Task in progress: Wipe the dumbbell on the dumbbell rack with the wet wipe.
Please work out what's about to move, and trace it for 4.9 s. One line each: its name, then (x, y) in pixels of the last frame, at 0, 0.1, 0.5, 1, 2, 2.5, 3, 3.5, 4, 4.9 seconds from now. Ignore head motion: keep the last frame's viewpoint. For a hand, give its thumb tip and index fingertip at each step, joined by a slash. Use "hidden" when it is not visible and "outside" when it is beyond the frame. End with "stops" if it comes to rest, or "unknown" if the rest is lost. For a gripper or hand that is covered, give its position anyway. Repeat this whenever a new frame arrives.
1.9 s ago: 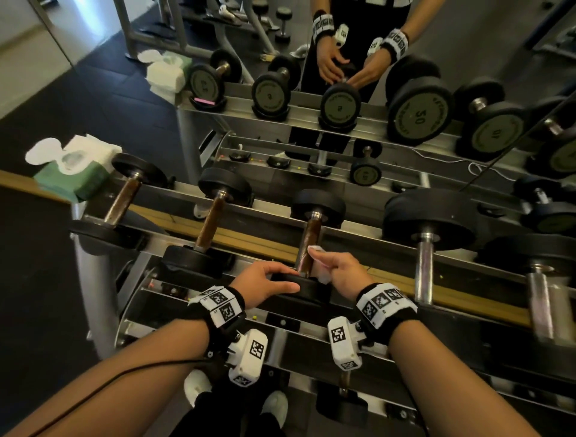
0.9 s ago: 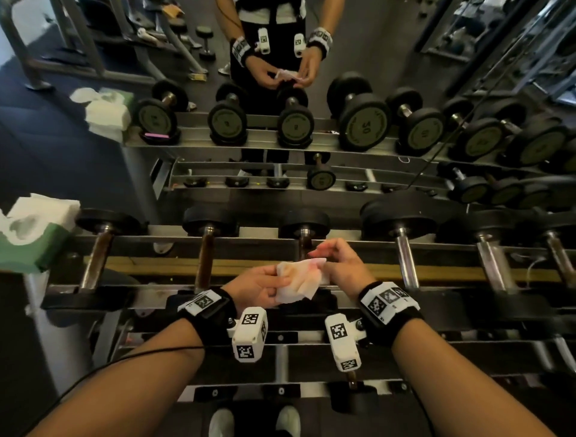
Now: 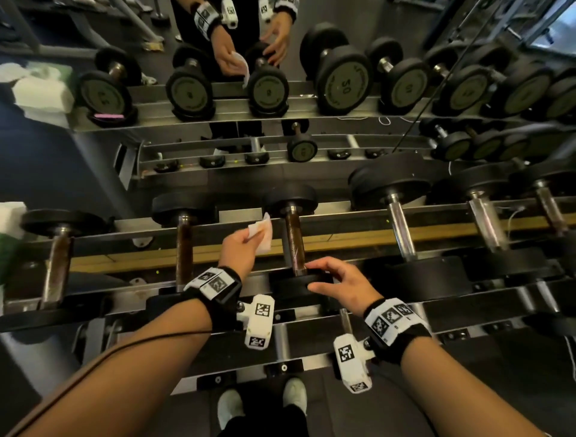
white wet wipe: (262, 232) (266, 229) (290, 223) (294, 236) (291, 232) (290, 227) (289, 234) (281, 263) (290, 258) (280, 254)
left hand: (261, 234)/(261, 230) (265, 225)/(266, 224) (293, 224)/(296, 227) (295, 247)/(302, 233) (294, 242)/(298, 231) (293, 237)/(299, 225) (291, 240)/(298, 232) (285, 252)/(296, 250) (290, 269)/(299, 266) (280, 246)/(288, 238)
right hand: (310, 289)/(306, 268) (312, 294)/(310, 271) (315, 295)/(317, 270) stops

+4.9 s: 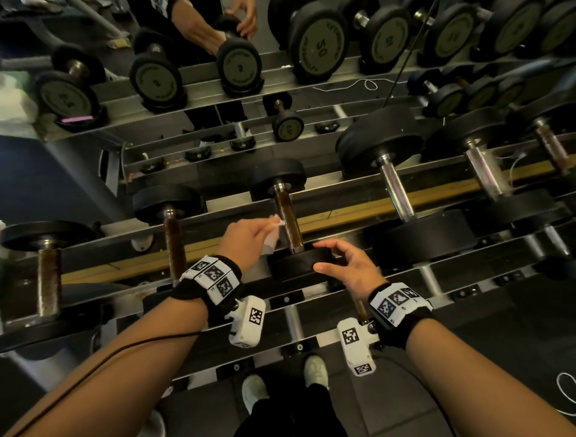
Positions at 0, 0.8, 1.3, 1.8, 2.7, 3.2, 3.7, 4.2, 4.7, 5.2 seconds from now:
white wet wipe: (273, 234) (284, 246) (280, 205) (283, 209) (281, 214) (278, 213) (280, 222) (282, 238) (282, 218) (267, 221)
left hand: (270, 225)/(278, 216) (275, 244)/(286, 233) (275, 205)/(278, 194) (291, 226)/(291, 199) (278, 202)/(277, 201) (277, 200)/(276, 200) (280, 212)/(279, 213) (282, 228)/(284, 228) (284, 211)/(286, 208) (269, 209)/(270, 209)

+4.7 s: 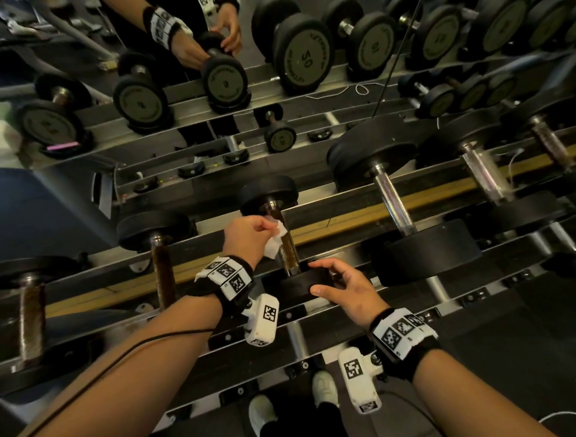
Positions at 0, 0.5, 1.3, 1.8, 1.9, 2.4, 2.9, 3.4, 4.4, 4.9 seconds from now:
white wet wipe: (275, 238) (259, 242) (268, 236) (264, 245) (263, 237) (271, 268) (274, 262) (270, 233) (278, 262) (274, 240)
left hand: (276, 230)/(278, 227) (261, 229)/(261, 229) (266, 227)/(265, 226) (256, 238)/(258, 236) (259, 230)/(261, 228) (263, 259)/(265, 257) (268, 257)/(272, 255) (269, 235)/(271, 234) (271, 265)/(277, 263) (271, 242)/(274, 240)

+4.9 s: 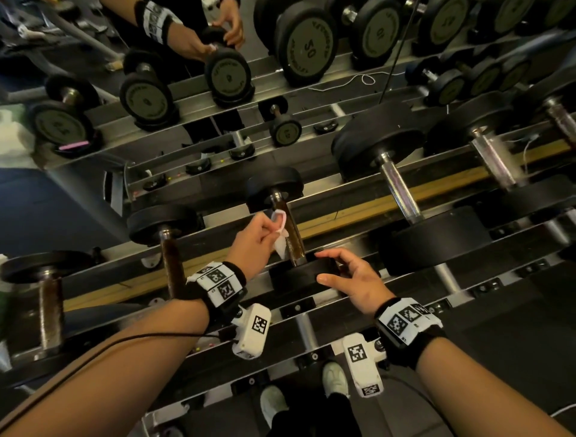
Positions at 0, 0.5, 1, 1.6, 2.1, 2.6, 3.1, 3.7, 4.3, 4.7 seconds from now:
white wet wipe: (280, 231) (283, 235) (273, 232) (362, 211) (371, 217) (377, 192) (386, 193) (389, 171) (380, 177) (388, 202)
left hand: (277, 234)/(280, 231) (279, 240)/(281, 239) (264, 221)/(270, 218) (372, 200)/(363, 197) (370, 202)/(356, 204) (379, 175)/(372, 181) (394, 184)/(392, 181) (394, 179)/(403, 168) (385, 173)/(388, 169) (392, 197)/(405, 188)
right hand: (319, 281)/(318, 257) (318, 280)/(317, 256) (321, 277)/(317, 254) (422, 202)/(418, 189) (446, 208)/(444, 197) (448, 207)/(449, 206) (452, 204)/(448, 208) (455, 218)/(451, 206) stops

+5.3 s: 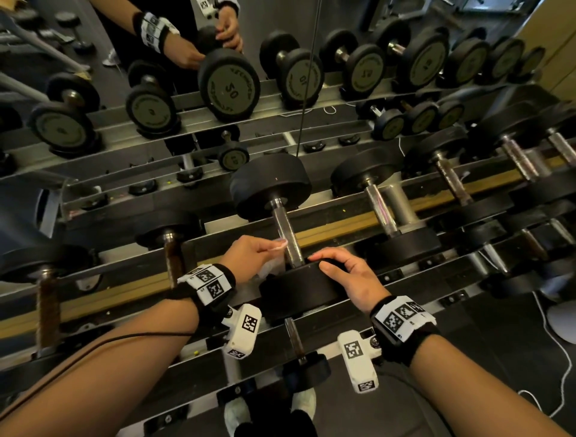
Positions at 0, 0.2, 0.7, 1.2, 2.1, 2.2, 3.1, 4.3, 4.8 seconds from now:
white wet wipe: (274, 256) (262, 225) (285, 258) (284, 246) (286, 237) (285, 236) (299, 216) (306, 243) (303, 237)
left hand: (280, 249)/(287, 244) (264, 219)/(270, 211) (277, 266)/(295, 262) (284, 254)/(296, 248) (284, 246)/(297, 243) (283, 244)/(292, 242) (282, 226)/(305, 218) (293, 257)/(310, 255) (297, 253)/(309, 255)
right hand: (321, 266)/(312, 260) (321, 266)/(313, 260) (320, 266)/(312, 260) (320, 265)/(312, 259) (320, 263)/(312, 258) (319, 264)/(311, 258) (327, 267)/(319, 254) (332, 269)/(329, 252) (332, 268)/(330, 254)

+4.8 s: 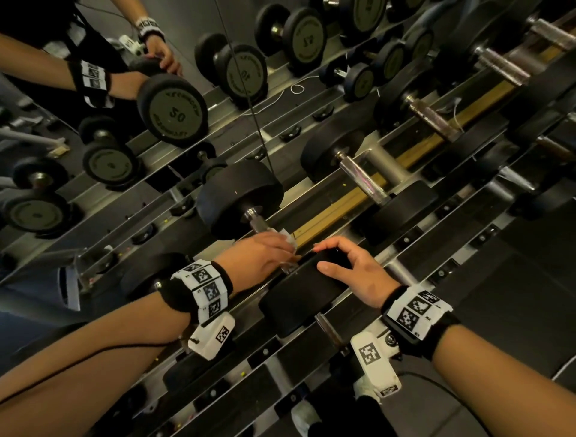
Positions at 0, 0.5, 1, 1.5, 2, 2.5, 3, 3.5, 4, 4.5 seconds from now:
white wet wipe: (286, 240) (285, 235) (284, 235) (283, 238) (258, 224) (257, 233) (269, 262) (255, 257) (258, 259) (263, 261)
left hand: (284, 259)/(298, 256) (285, 259)/(296, 257) (281, 249)/(294, 245) (273, 256)/(289, 247) (258, 249)/(272, 231) (265, 249)/(271, 235) (274, 271)/(286, 267) (246, 247)/(251, 234) (258, 247)/(257, 240) (263, 248)/(260, 242)
right hand: (320, 266)/(316, 250) (320, 267)/(316, 250) (320, 266)/(317, 250) (318, 265)/(316, 250) (318, 265)/(314, 250) (320, 265)/(315, 252) (302, 279)/(292, 267) stops

